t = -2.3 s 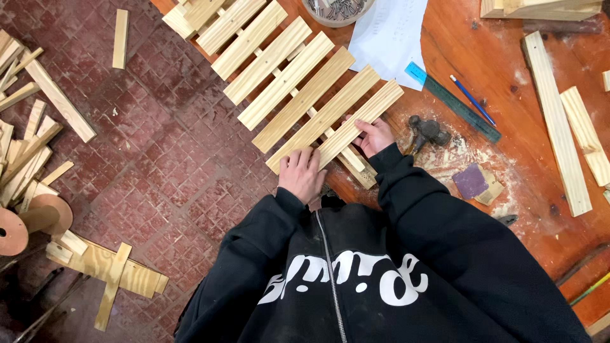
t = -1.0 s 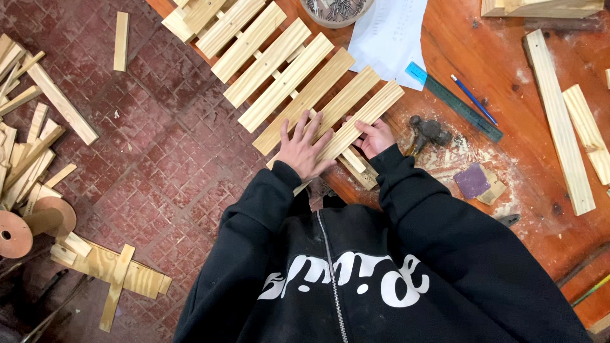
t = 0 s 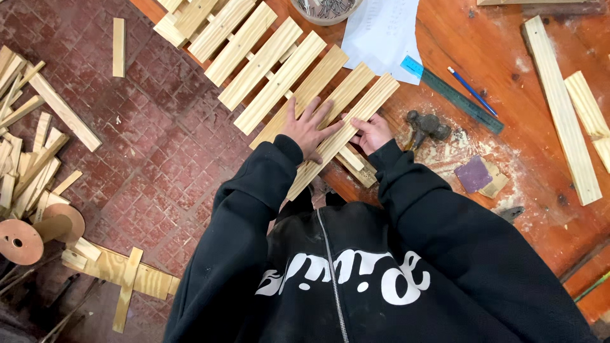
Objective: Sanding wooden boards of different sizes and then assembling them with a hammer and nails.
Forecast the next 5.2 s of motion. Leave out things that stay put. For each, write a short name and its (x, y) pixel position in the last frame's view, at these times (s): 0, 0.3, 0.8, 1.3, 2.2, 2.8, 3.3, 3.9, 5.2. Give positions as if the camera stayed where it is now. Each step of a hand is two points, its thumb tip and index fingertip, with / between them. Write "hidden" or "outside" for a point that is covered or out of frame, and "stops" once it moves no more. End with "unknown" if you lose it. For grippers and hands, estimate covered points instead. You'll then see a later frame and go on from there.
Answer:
left hand: (320, 164)/(342, 122) (320, 164)/(342, 124) (319, 163)/(342, 122) (318, 162)/(341, 122) (321, 163)/(341, 123) (320, 163)/(342, 125) (319, 164)/(341, 125) (320, 165)/(342, 125) (324, 146)/(336, 129)
right hand: (348, 118)/(354, 112) (349, 118)/(353, 113) (352, 119)/(355, 116) (351, 167)/(353, 156) (354, 162)/(354, 156) (355, 166)/(356, 158) (354, 164)/(357, 157) (350, 161)/(353, 155) (336, 3)/(337, 1)

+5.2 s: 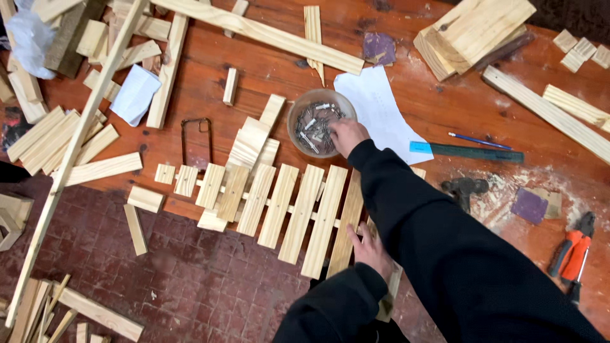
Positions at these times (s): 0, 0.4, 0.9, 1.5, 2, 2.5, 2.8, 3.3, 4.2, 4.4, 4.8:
small metal nail: hidden hidden hidden hidden hidden (404, 242) (403, 243) (403, 242) (402, 198) (394, 170) (359, 144)
left hand: (388, 254)/(386, 231) (403, 252)/(390, 225) (396, 254)/(392, 222) (396, 267)/(395, 224) stops
right hand: (332, 135)/(331, 132) (328, 128)/(323, 132) (338, 131)/(332, 132) (374, 133)/(365, 131) (429, 238)/(429, 231) (406, 245)/(406, 241) (405, 245)/(403, 243) (404, 245)/(403, 243) (404, 201)/(403, 195) (396, 176)/(397, 169) (363, 145)/(362, 141)

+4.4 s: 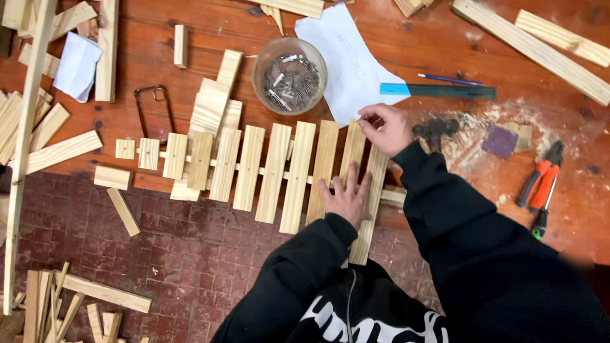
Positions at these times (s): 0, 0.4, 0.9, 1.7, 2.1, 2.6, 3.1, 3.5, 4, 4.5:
small metal nail: (359, 117) (322, 94) hidden hidden hidden hidden hidden hidden hidden hidden
left hand: (370, 219)/(367, 174) (372, 219)/(367, 174) (369, 216)/(365, 174) (368, 216)/(365, 174) (367, 216)/(365, 174) (367, 215)/(364, 177) (369, 218)/(363, 183) (368, 217)/(360, 186) (367, 216)/(359, 189) (368, 216)/(362, 181)
right hand: (362, 123)/(361, 116) (326, 94)/(325, 91) (331, 81)/(320, 77) (336, 79)/(329, 82) (320, 79)/(315, 80) (309, 106)/(291, 96) (302, 101)/(298, 105) (295, 105)/(277, 106) (290, 102)/(286, 98) (293, 91)/(292, 91)

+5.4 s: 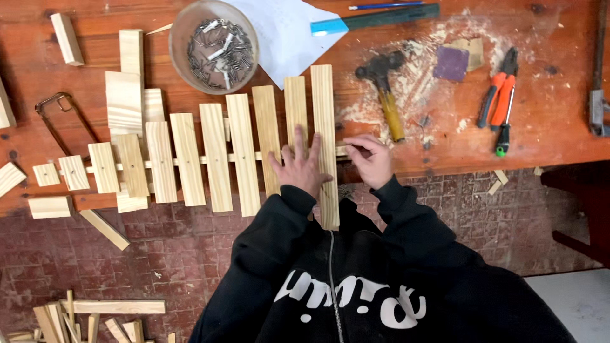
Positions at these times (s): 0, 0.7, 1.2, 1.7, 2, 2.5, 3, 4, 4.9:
small metal nail: (344, 144) (347, 180) hidden hidden hidden hidden hidden hidden hidden
left hand: (332, 180)/(317, 135) (331, 179)/(316, 135) (331, 178)/(316, 135) (331, 179)/(316, 132) (326, 182)/(314, 134) stops
right hand: (346, 147)/(345, 139) (352, 180)/(348, 178) (332, 202)/(332, 201) (328, 191)/(330, 197) (324, 193)/(326, 198) (322, 191)/(324, 198) (323, 191)/(322, 192) (327, 231)/(314, 226) (329, 226)/(316, 223)

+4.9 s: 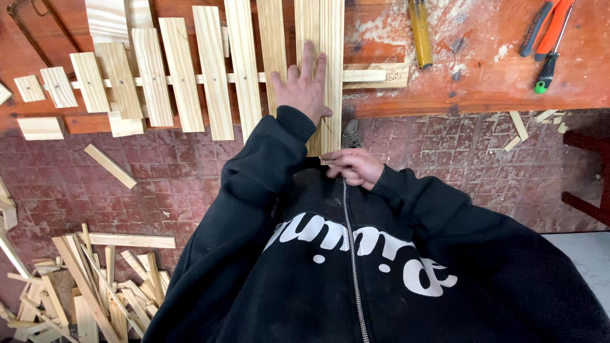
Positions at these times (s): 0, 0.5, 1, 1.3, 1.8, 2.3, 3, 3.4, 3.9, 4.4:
longest pale wooden slat: (332, 62) (332, 62) (332, 61) (332, 61) (331, 66) (333, 75) stops
right hand: (336, 163)/(322, 160) (320, 162)/(343, 155) (318, 162)/(334, 156) (317, 162)/(337, 158) (349, 100)/(365, 105) outside outside outside outside outside

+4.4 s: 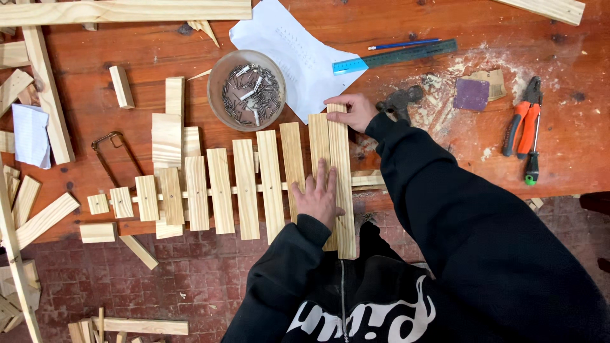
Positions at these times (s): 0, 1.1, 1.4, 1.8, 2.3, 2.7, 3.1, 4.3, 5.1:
right hand: (327, 116)/(325, 100) (326, 116)/(325, 100) (327, 116)/(325, 99) (325, 116)/(325, 99) (327, 116)/(325, 99) (327, 117)/(326, 99) (327, 117)/(325, 101) (353, 152)/(359, 137) (356, 218)/(351, 200)

